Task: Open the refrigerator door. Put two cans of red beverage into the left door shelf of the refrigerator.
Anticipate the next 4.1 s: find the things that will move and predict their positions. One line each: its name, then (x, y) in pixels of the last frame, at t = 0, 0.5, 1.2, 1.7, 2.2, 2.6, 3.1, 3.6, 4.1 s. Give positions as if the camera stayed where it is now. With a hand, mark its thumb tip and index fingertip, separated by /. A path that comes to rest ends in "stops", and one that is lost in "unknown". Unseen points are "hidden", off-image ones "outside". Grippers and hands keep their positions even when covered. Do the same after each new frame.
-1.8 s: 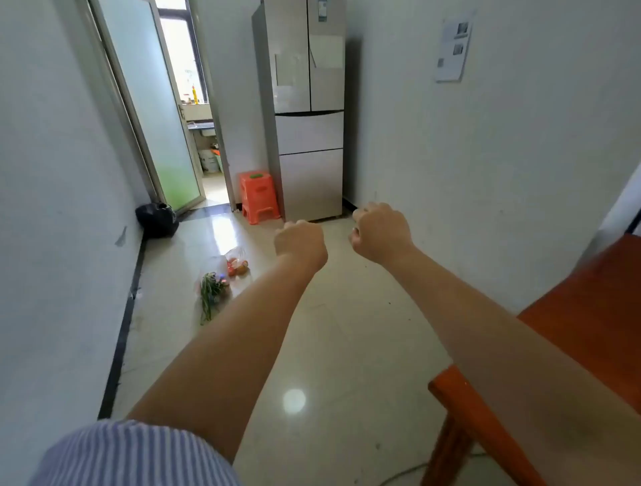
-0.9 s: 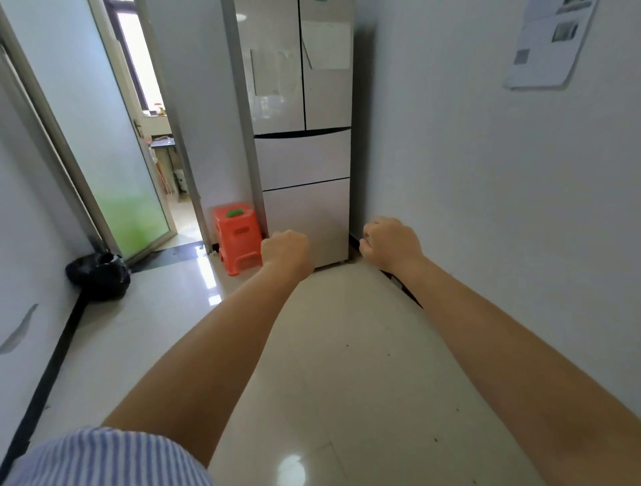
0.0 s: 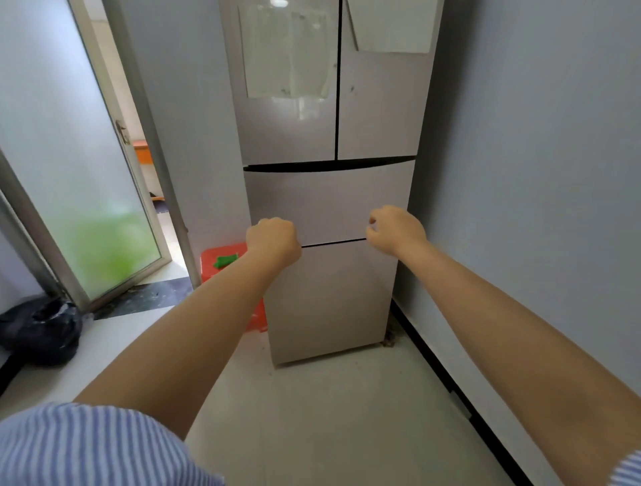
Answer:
left refrigerator door: (285, 65) (285, 65) (293, 82) (298, 93) (309, 87) (276, 73) (276, 73) hidden hidden
right refrigerator door: (386, 65) (386, 65) (373, 76) (391, 90) (466, 92) (465, 82) hidden hidden hidden
left hand: (285, 240)/(278, 244) (317, 186)/(312, 192) (320, 147)/(318, 157) (311, 156)/(315, 167) (328, 182)/(314, 178) (277, 231)/(262, 226) outside outside outside
right hand: (373, 223)/(373, 222) (361, 168)/(362, 173) (347, 146)/(344, 159) (364, 154)/(360, 164) (427, 174)/(422, 175) (361, 195)/(352, 198) (146, 375)/(139, 377) outside outside

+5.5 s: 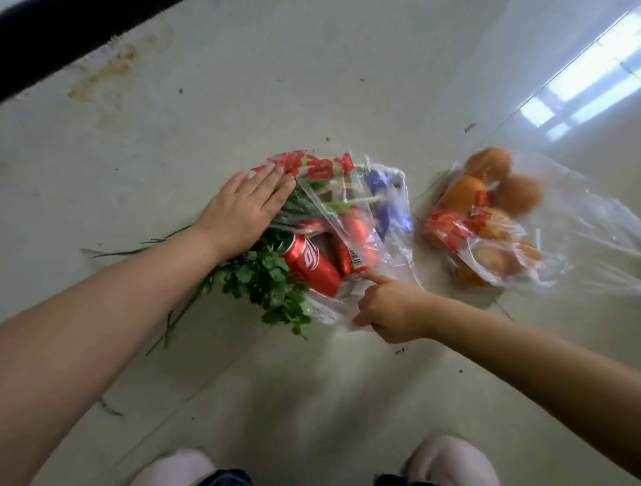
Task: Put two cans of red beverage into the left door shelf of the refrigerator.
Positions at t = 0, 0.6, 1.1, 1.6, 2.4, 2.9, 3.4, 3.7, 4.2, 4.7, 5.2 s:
red cola can: (311, 266) (319, 268) (320, 278) (306, 261) (296, 258) (319, 267) hidden hidden hidden hidden outside
red cola can: (353, 243) (353, 243) (353, 243) (346, 248) (355, 251) (404, 275) outside hidden hidden hidden hidden
bunch of leafy greens: (262, 276) (262, 276) (262, 276) (221, 307) (148, 277) (212, 249) hidden hidden hidden hidden hidden
clear plastic bag with red print: (346, 225) (343, 215) (333, 218) (347, 224) stops
left hand: (261, 208)/(280, 175) (311, 262)/(309, 228) (308, 288)/(323, 247) (303, 279)/(317, 224) (289, 283)/(293, 225) (308, 292)/(322, 232) unknown
right hand: (369, 311)/(338, 315) (384, 227)/(376, 226) (367, 219)/(381, 234) (354, 246)/(352, 249) (342, 271)/(358, 212) (401, 301)/(398, 233) unknown

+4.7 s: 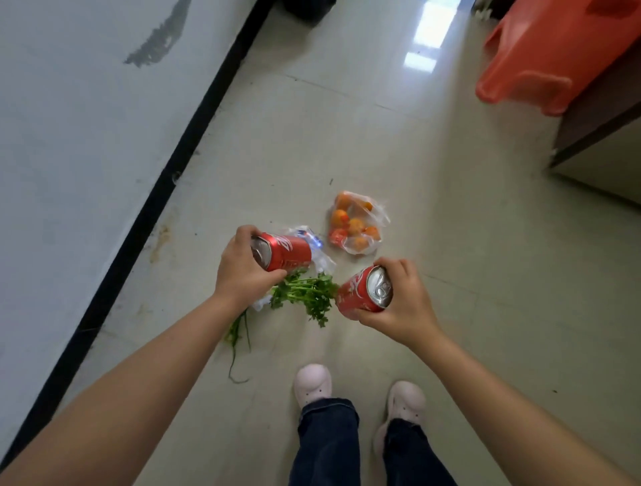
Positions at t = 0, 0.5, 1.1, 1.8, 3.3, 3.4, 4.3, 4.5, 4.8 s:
red cola can: (281, 253) (260, 255) (263, 249) (296, 264) hidden hidden hidden hidden hidden
red cola can: (364, 292) (333, 276) (310, 266) (349, 272) hidden hidden hidden hidden hidden
bunch of leafy greens: (306, 294) (265, 269) (269, 258) (236, 280) stops
left hand: (283, 270)/(258, 232) (260, 266)/(238, 244) (251, 245)/(249, 245) (305, 267)/(288, 245) unknown
right hand: (348, 309)/(368, 261) (326, 291)/(341, 256) (296, 276)/(318, 250) (336, 284)/(362, 249) unknown

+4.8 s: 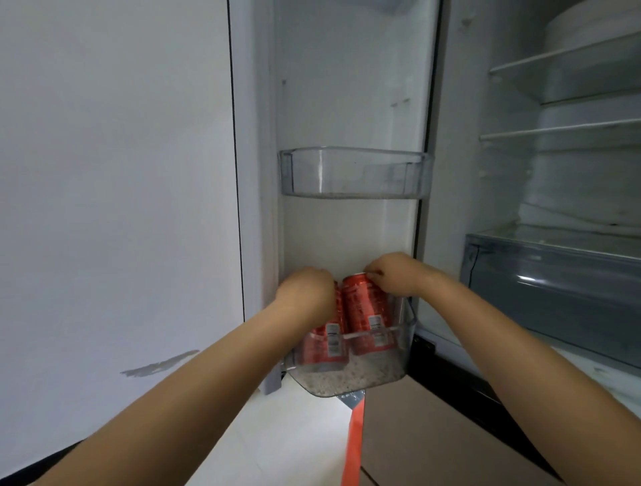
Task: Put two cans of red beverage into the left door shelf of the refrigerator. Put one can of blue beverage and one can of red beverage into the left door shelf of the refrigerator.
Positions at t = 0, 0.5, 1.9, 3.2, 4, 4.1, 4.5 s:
left hand: (319, 292)/(318, 285) (202, 342)/(211, 328) outside outside outside outside outside
right hand: (367, 272)/(364, 280) (305, 311)/(307, 309) outside outside outside outside outside

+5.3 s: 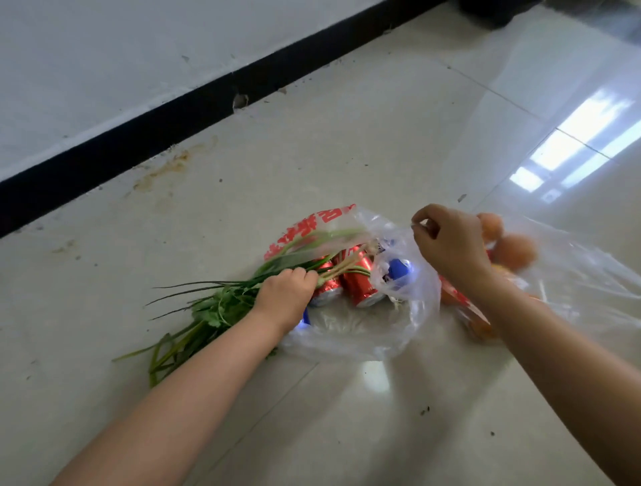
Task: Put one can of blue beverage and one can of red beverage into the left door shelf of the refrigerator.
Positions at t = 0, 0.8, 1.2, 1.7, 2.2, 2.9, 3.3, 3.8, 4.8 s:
red cola can: (361, 278) (361, 278) (361, 278) (361, 278) (361, 278) (361, 278) (361, 278) (359, 278) (384, 319)
blue Pepsi can: (396, 267) (396, 267) (396, 267) (393, 250) (422, 302) (324, 357) (311, 390) (362, 378) (332, 427)
bunch of leafy greens: (228, 309) (251, 280) stops
left hand: (278, 331)/(295, 310) (306, 264)/(315, 259) (313, 283)/(319, 280) (291, 305)/(309, 277) (324, 270)/(333, 238) (250, 348)/(257, 319) (248, 378)/(261, 360) (345, 403)/(343, 360) (323, 452)/(317, 402)
right hand: (423, 215)/(414, 210) (423, 261)/(432, 269) (401, 251)/(407, 255) (384, 263)/(402, 242) (420, 327)/(422, 290) (324, 390)/(318, 331) (327, 423)/(295, 358) (351, 269)/(363, 260) (357, 317)/(360, 296)

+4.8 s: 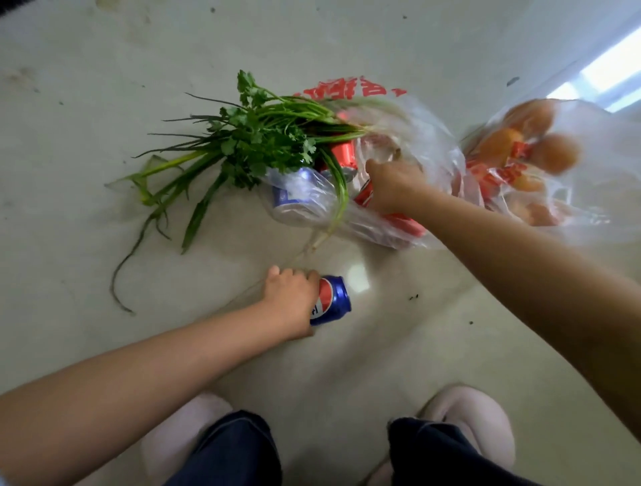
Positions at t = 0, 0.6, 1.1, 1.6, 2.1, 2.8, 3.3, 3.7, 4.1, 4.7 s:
red cola can: (393, 208) (412, 212) hidden hidden hidden hidden hidden hidden hidden hidden
left hand: (312, 318)/(311, 276) (326, 337)/(312, 282) unknown
right hand: (365, 199)/(371, 179) (427, 240)/(435, 168) unknown

